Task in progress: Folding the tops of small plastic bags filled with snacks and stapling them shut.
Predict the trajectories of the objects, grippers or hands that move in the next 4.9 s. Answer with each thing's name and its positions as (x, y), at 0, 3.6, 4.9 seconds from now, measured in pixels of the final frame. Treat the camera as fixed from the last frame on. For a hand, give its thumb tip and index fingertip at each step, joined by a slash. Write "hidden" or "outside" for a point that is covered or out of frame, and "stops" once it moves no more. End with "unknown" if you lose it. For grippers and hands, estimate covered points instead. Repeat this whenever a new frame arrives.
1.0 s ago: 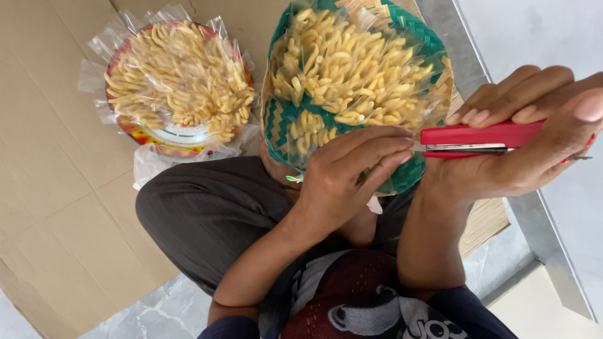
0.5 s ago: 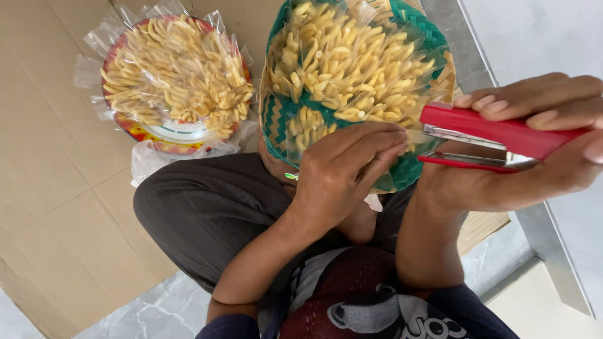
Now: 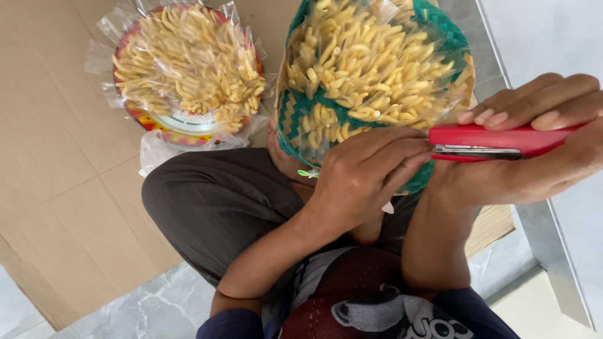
red stapler: (509, 143) (545, 136) (430, 122)
left hand: (426, 155)/(428, 145) (257, 108)/(253, 96) (380, 152)/(373, 109)
right hand: outside/(536, 132) outside/(566, 118) (379, 117)/(391, 117)

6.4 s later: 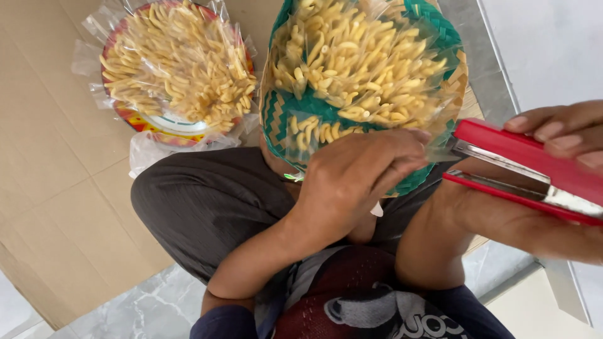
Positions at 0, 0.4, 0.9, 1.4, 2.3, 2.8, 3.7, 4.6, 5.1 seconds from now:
red stapler: (532, 172) (528, 164) (512, 153) (480, 151) (510, 133) (519, 130) (473, 143) (475, 152) (511, 138)
small clear snack bag: (429, 151) (428, 162) (403, 154) (391, 154) (396, 153) (408, 141) (396, 158) (407, 154) (406, 140)
left hand: (418, 161)/(418, 153) (423, 172)/(429, 162) (431, 174)/(423, 115) (399, 159)/(410, 123) (409, 159)/(413, 138) (398, 145)/(405, 131) (401, 153)/(406, 137) (412, 156)/(426, 126) (389, 146)/(401, 124)
right hand: outside/(567, 159) outside/(551, 164) outside/(527, 129) (507, 127)/(478, 124) outside/(533, 110) outside/(545, 112) (559, 115)/(499, 120) (552, 125)/(510, 134) (579, 183)/(542, 130)

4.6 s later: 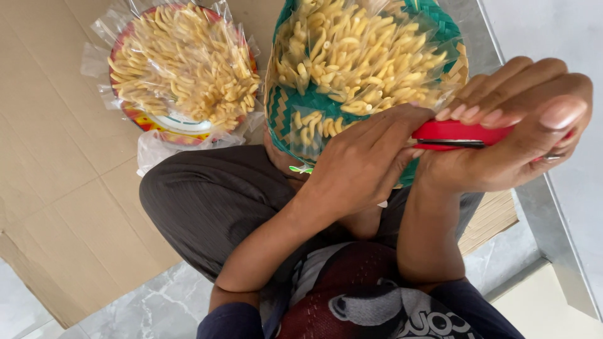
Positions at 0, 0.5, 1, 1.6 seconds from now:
red stapler: (476, 135) (512, 124) (519, 129) (523, 131)
small clear snack bag: (410, 144) (409, 131) (180, 38) (103, 75)
left hand: (415, 146)/(428, 116) (392, 138)/(403, 115) (197, 39)/(187, 25) (99, 78)/(95, 65)
right hand: (550, 103)/(510, 116) (580, 164)/(542, 115) unknown

